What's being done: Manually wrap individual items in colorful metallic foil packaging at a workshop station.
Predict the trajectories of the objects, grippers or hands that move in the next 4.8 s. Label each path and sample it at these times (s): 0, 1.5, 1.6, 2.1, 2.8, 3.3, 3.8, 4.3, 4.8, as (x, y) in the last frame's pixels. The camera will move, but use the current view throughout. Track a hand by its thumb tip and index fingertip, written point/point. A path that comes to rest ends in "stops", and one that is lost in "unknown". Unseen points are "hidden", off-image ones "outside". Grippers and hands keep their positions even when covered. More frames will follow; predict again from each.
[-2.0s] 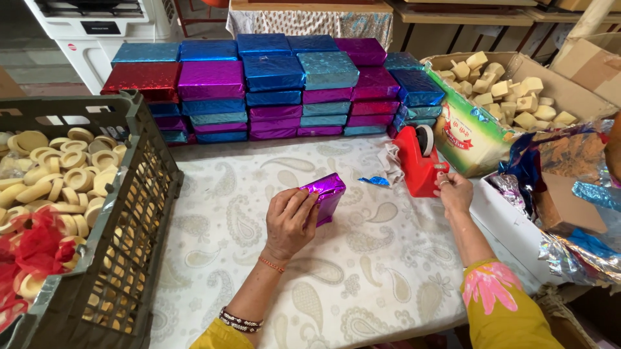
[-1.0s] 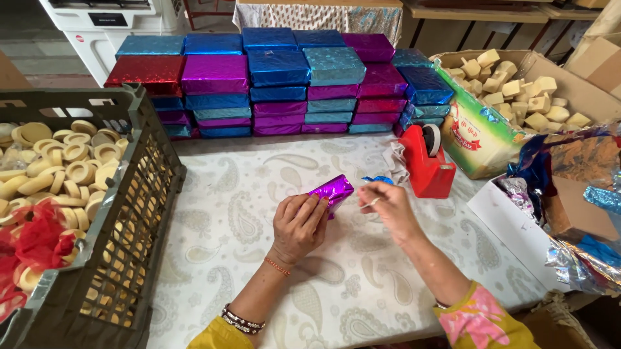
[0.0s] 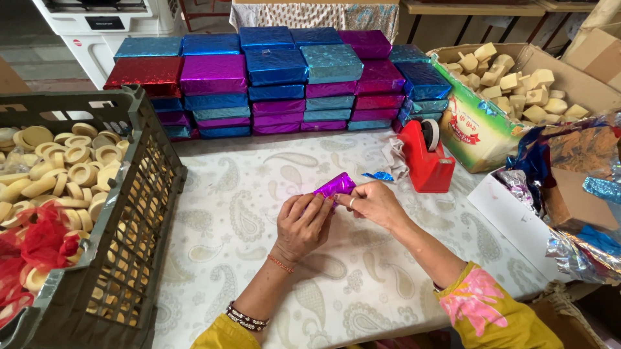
box wrapped in purple metallic foil: (334, 189) (346, 195) (345, 195) (322, 191) (313, 193) (300, 191) (306, 184) (318, 172) (346, 172)
left hand: (329, 208)/(329, 197) (338, 216)/(338, 198) (338, 214)/(338, 199) (322, 198)/(291, 172) (317, 195)/(301, 186) (269, 181)/(282, 175) (275, 184)/(287, 184) (295, 188)/(295, 182) (319, 200)/(319, 191)
right hand: (339, 199)/(352, 212) (350, 218)/(355, 193) (347, 222)/(347, 196) (378, 181)/(373, 167) (375, 176)/(386, 161) (366, 183)/(359, 174) (334, 221)/(333, 202) (345, 202)/(334, 193) (382, 175)/(366, 176)

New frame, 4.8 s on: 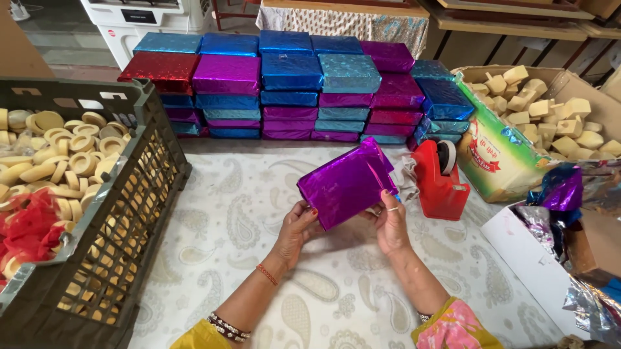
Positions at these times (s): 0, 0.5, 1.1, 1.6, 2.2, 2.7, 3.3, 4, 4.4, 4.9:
box wrapped in purple metallic foil: (347, 184) (338, 211) (336, 221) (336, 230) (336, 232) (337, 229) (337, 227) (342, 222) stops
left hand: (315, 211)/(318, 201) (331, 227)/(318, 195) (329, 235)/(322, 204) (325, 243)/(323, 206) (333, 238)/(325, 209) (332, 229)/(326, 215) (332, 227)/(326, 216) (323, 223)/(306, 213) (323, 219)/(314, 219) (304, 227)/(307, 203)
right hand: (385, 191)/(369, 190) (363, 215)/(362, 192) (354, 233)/(354, 203) (346, 243)/(357, 207) (343, 242)/(353, 207) (345, 229)/(350, 205) (347, 230)/(351, 205) (352, 219)/(356, 209) stops

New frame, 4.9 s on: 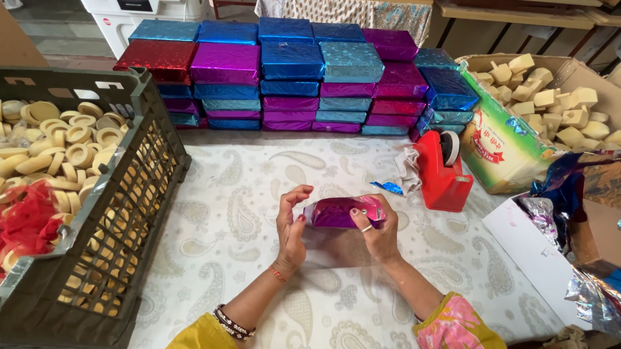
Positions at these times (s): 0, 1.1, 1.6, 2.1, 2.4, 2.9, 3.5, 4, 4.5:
left hand: (304, 220)/(307, 197) (327, 213)/(325, 202) (319, 204)/(319, 195) (324, 209)/(323, 199) (329, 212)/(329, 201) (324, 209)/(323, 198) (329, 211)/(328, 200) (328, 211)/(321, 194) (329, 212)/(313, 212)
right hand: (355, 210)/(357, 203) (359, 220)/(361, 188) (371, 208)/(370, 186) (367, 208)/(362, 193) (362, 210)/(358, 196) (375, 211)/(369, 189) (365, 209)/(361, 198) (365, 208)/(362, 198) (366, 208)/(367, 194)

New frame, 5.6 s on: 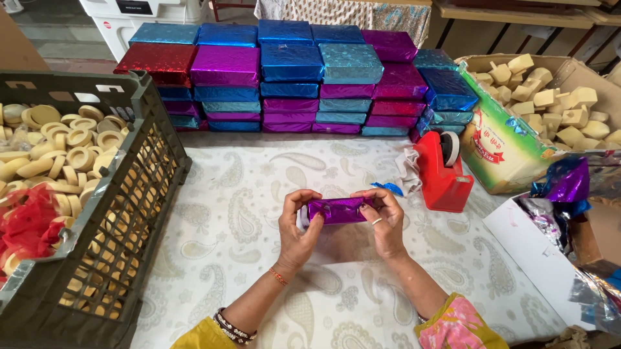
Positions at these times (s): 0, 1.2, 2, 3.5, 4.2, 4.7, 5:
left hand: (320, 214)/(312, 194) (319, 211)/(317, 201) (324, 210)/(319, 200) (321, 209)/(321, 198) (322, 211)/(323, 193) (323, 212)/(327, 205) (322, 211)/(328, 205)

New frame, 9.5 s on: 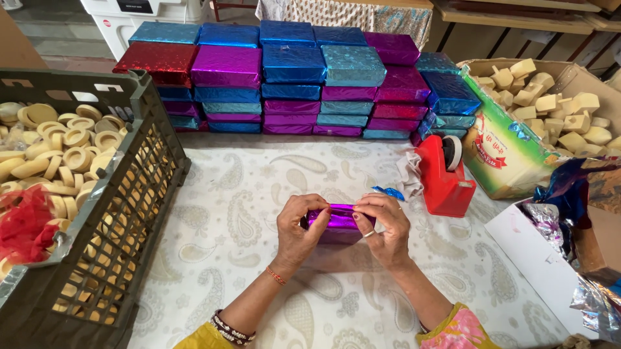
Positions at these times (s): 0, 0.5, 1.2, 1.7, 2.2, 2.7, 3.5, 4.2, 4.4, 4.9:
left hand: (327, 210)/(325, 208) (336, 222)/(326, 206) (328, 221)/(327, 205) (319, 215)/(326, 201) (321, 214)/(326, 207) (321, 213)/(329, 205) (323, 215)/(330, 208) (325, 215)/(329, 208) (326, 216)/(329, 208) (325, 220)/(330, 210)
right hand: (355, 214)/(357, 209) (352, 217)/(355, 208) (354, 222)/(357, 205) (356, 219)/(356, 206) (357, 219)/(357, 205) (369, 216)/(362, 201) (368, 215)/(362, 209) (365, 214)/(364, 209) stops

